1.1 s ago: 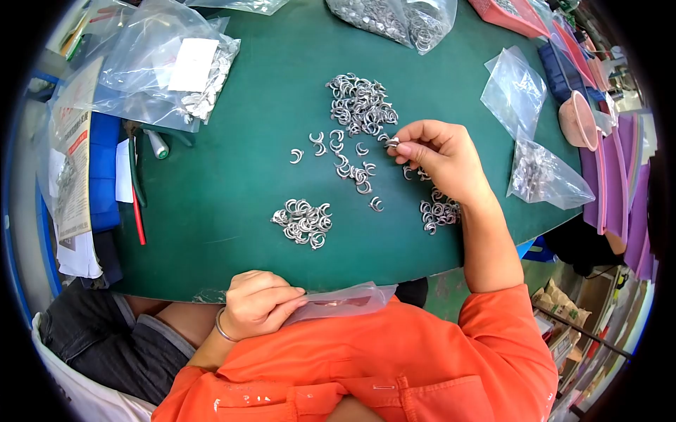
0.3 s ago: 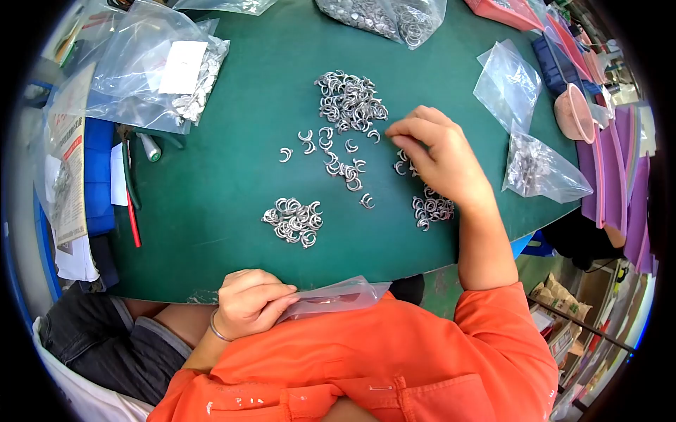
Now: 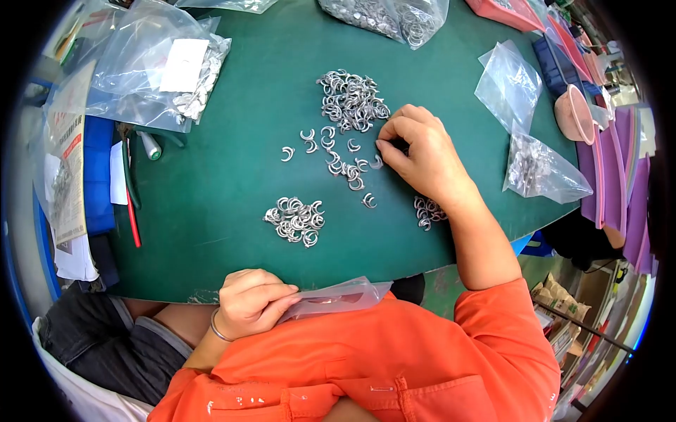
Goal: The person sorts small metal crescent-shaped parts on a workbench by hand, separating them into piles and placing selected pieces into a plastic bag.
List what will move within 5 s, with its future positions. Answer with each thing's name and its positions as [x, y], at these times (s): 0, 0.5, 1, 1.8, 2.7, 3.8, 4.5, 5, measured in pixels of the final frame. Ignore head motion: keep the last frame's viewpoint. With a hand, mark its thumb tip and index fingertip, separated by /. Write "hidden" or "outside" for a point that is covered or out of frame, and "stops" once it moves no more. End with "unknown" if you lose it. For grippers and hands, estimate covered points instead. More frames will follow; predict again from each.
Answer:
metal crescent piece: hidden hidden hidden [379, 122] [382, 142] [403, 155] hidden hidden
right hand: [382, 145]/[385, 137] [377, 144]/[375, 128] [381, 144]/[385, 133] [393, 126]/[389, 114] [388, 140]/[378, 129] [395, 127]/[390, 117] [387, 140]/[381, 130] [383, 141]/[379, 132]

